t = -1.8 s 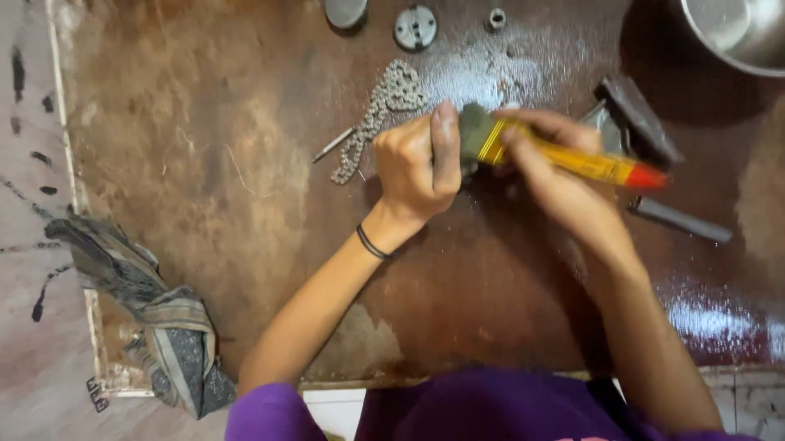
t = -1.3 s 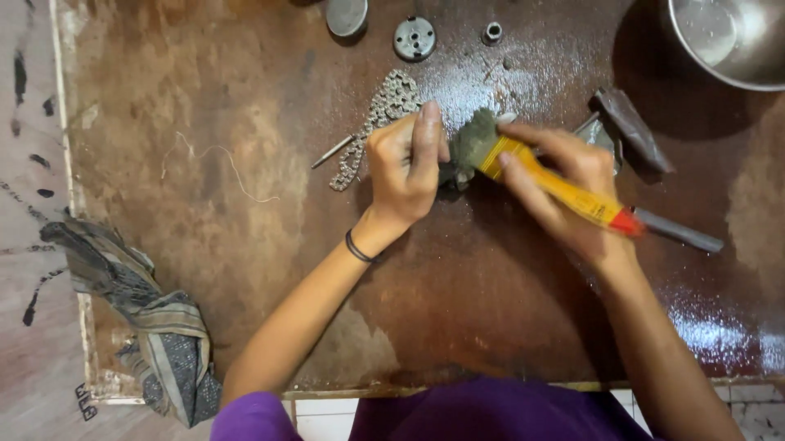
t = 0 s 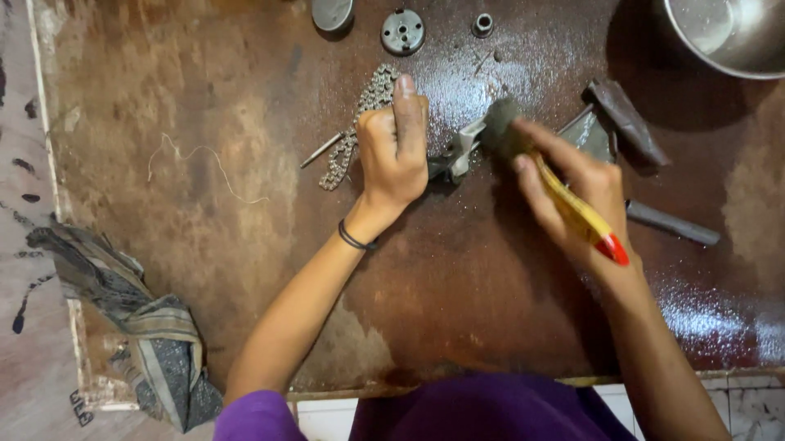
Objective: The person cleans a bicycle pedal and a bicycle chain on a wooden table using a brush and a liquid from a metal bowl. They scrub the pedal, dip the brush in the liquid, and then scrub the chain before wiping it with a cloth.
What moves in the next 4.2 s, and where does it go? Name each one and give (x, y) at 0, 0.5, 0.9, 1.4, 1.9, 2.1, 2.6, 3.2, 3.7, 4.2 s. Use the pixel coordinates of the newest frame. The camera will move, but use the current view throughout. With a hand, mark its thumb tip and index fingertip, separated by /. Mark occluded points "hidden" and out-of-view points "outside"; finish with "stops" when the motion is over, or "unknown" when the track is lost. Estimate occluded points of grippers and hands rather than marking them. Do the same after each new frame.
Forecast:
yellow paintbrush with red tip: (554, 186) (580, 150) (555, 155) (613, 133) (554, 166) (555, 170) (557, 150) (532, 202) (554, 165) (549, 180)
left hand: (405, 90)/(408, 149) (415, 91)/(412, 148) (404, 82)/(407, 137) (410, 85)/(423, 141) (416, 84)/(424, 142) (416, 85)/(419, 143) (413, 85)/(417, 144) (415, 82)/(422, 138) (418, 85)/(425, 136) (419, 77)/(427, 127)
right hand: (522, 163)/(523, 126) (544, 127)/(539, 100) (518, 128)/(510, 121) (573, 97)/(585, 89) (511, 162)/(517, 123) (505, 151)/(521, 120) (510, 136)/(510, 121) (495, 182)/(496, 167) (500, 172)/(505, 156) (506, 174)/(507, 159)

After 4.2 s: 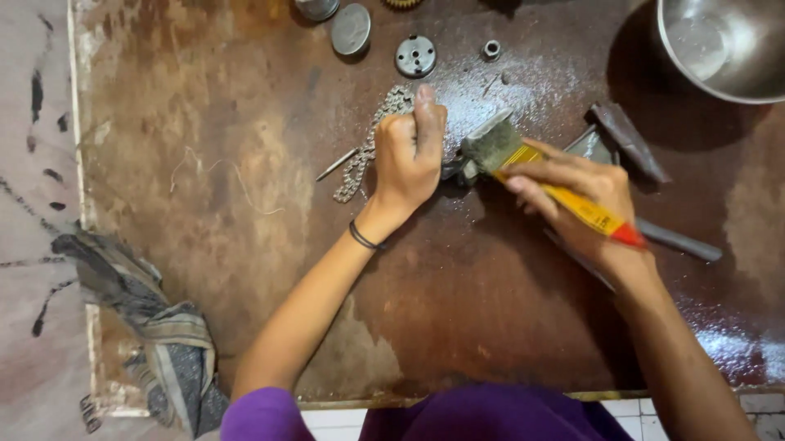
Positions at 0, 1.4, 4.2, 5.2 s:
yellow paintbrush with red tip: (552, 190) (568, 161) (705, 125) (606, 214)
metal pedal with black arm: (456, 167) (457, 167) (249, 87) (268, 110)
metal chain: (373, 135) (373, 135) (373, 135) (450, 160)
left hand: (430, 94)/(436, 140) (436, 105)/(440, 151) (237, 99)/(165, 82) (455, 199)/(449, 177)
right hand: (511, 184)/(511, 171) (520, 166)/(518, 161) (723, 120)/(693, 108) (547, 209)/(544, 183)

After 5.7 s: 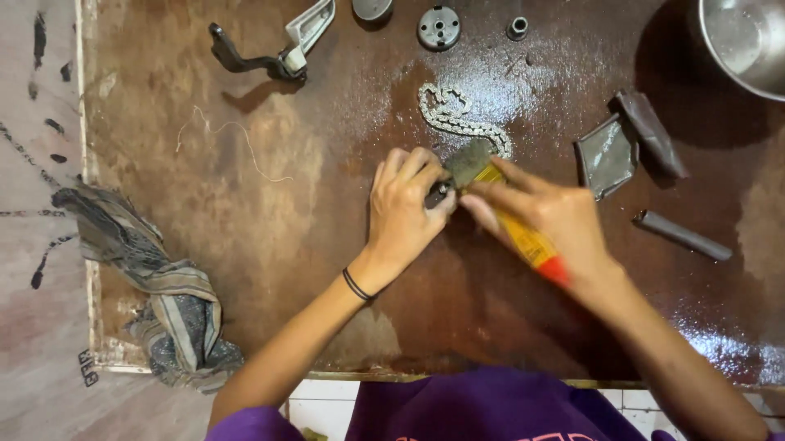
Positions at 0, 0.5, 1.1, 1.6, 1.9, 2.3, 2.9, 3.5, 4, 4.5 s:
yellow paintbrush with red tip: (510, 214) (551, 203) (572, 211) (587, 210) (630, 216) (630, 134) (475, 186) (500, 152) (496, 134) (516, 87)
metal chain: (466, 127) (469, 130) (468, 140) (470, 154) (482, 159) (472, 161) (477, 141) (438, 190) (453, 167) (456, 168)
left hand: (454, 188)/(443, 176) (455, 194)/(442, 179) (423, 144)/(431, 119) (425, 164)/(434, 124) (460, 173)/(445, 106) (457, 196)/(438, 155) (443, 205)/(418, 178) (445, 207)/(429, 188) stops
right hand: (491, 191)/(495, 175) (519, 183)/(522, 169) (526, 206)/(526, 186) (538, 198)/(537, 182) (571, 193)/(572, 176) (545, 145)/(560, 95) (453, 182)/(454, 165) (474, 152)/(487, 137) (469, 139)/(480, 123) (476, 139)/(480, 121)

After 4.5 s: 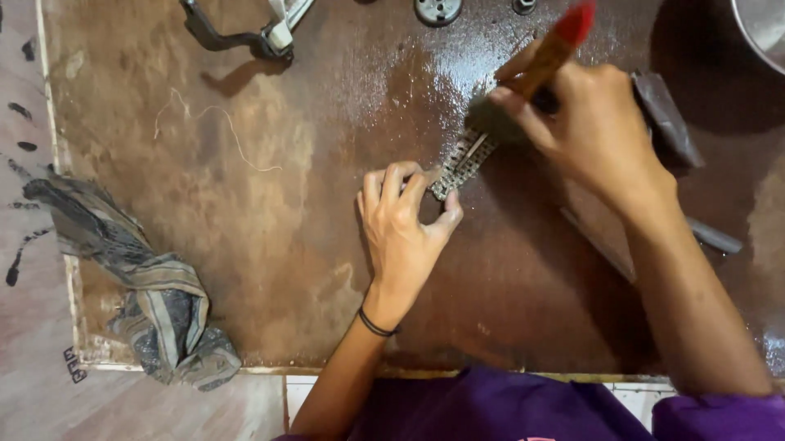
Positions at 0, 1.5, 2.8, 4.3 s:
yellow paintbrush with red tip: (534, 74) (550, 47) (522, 98) (526, 96)
metal chain: (464, 159) (470, 152) (451, 173) (451, 179)
left hand: (453, 198)/(435, 179) (454, 197)/(437, 181) (452, 201)/(420, 171) (453, 200)/(426, 191)
right hand: (487, 129)/(491, 109) (501, 85)/(512, 69) (491, 99)/(501, 88) (494, 109)/(498, 88)

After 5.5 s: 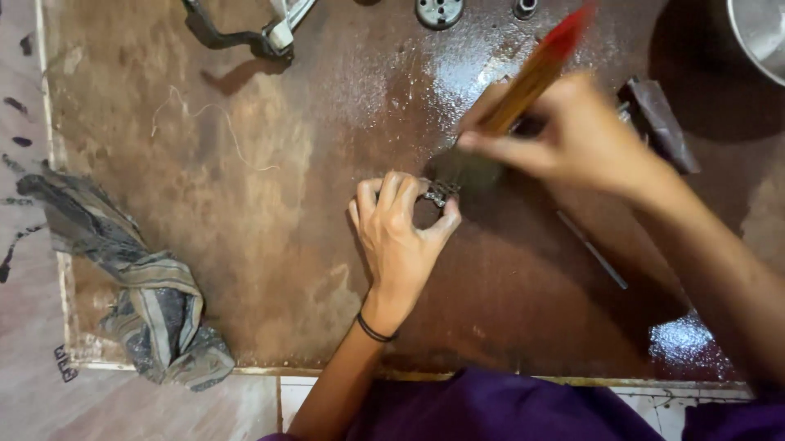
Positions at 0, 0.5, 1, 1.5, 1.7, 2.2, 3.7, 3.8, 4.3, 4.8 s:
yellow paintbrush with red tip: (513, 100) (551, 32) (491, 121) (518, 100) (544, 46) (507, 110) (519, 77) (530, 67) (537, 25) (478, 139)
metal chain: (442, 191) (463, 147) (439, 191) (448, 182) (467, 146) (453, 176) (457, 159) (462, 153) (463, 150) hidden
right hand: (492, 102)/(498, 87) (500, 67)/(510, 59) (466, 152)/(463, 133) (493, 94)/(499, 86) (490, 106)/(495, 90) (480, 139)/(482, 122) (476, 124)/(481, 110) (491, 91)/(498, 78) (498, 89)/(505, 75) (464, 121)/(474, 106)

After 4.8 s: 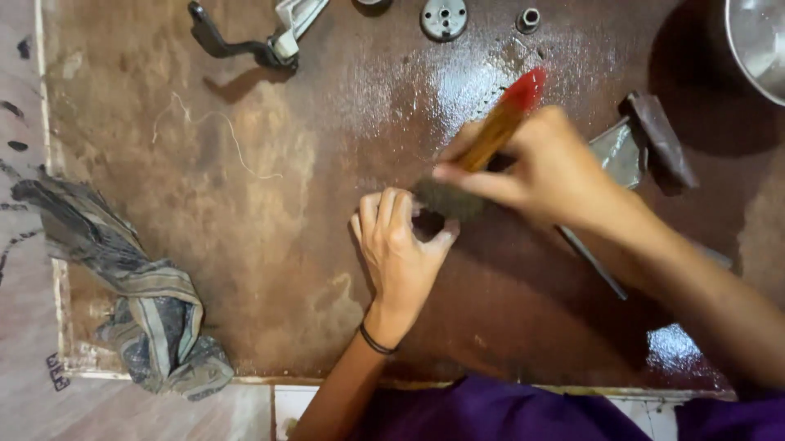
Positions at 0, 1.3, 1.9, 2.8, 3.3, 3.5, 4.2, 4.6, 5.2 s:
yellow paintbrush with red tip: (481, 147) (487, 157) (475, 144) (556, 6) (474, 165) (543, 71) (584, 14) (501, 156) (518, 279)
metal chain: hidden (475, 142) (450, 188) (472, 139) (481, 126) (463, 162) (464, 159) (447, 181) (461, 167)
thin silver metal pin: (468, 156) (468, 156) (468, 156) (468, 156) (468, 156) (468, 156) (468, 156) (454, 176) (459, 150)
left hand: (454, 211)/(424, 199) (459, 211)/(427, 204) (457, 206)/(425, 204) (455, 205)/(424, 203) (457, 208)/(428, 200) (456, 207)/(429, 203) (451, 210)/(428, 198) (421, 209)/(415, 175) (463, 95)/(473, 95)
right hand: (467, 129)/(477, 115) (482, 134)/(492, 115) (469, 127)/(477, 119) (507, 42)/(515, 43) (485, 127)/(489, 121) (502, 83)/(508, 88) (559, 14)/(559, 6) (503, 182)/(508, 160) (505, 295)/(527, 281)

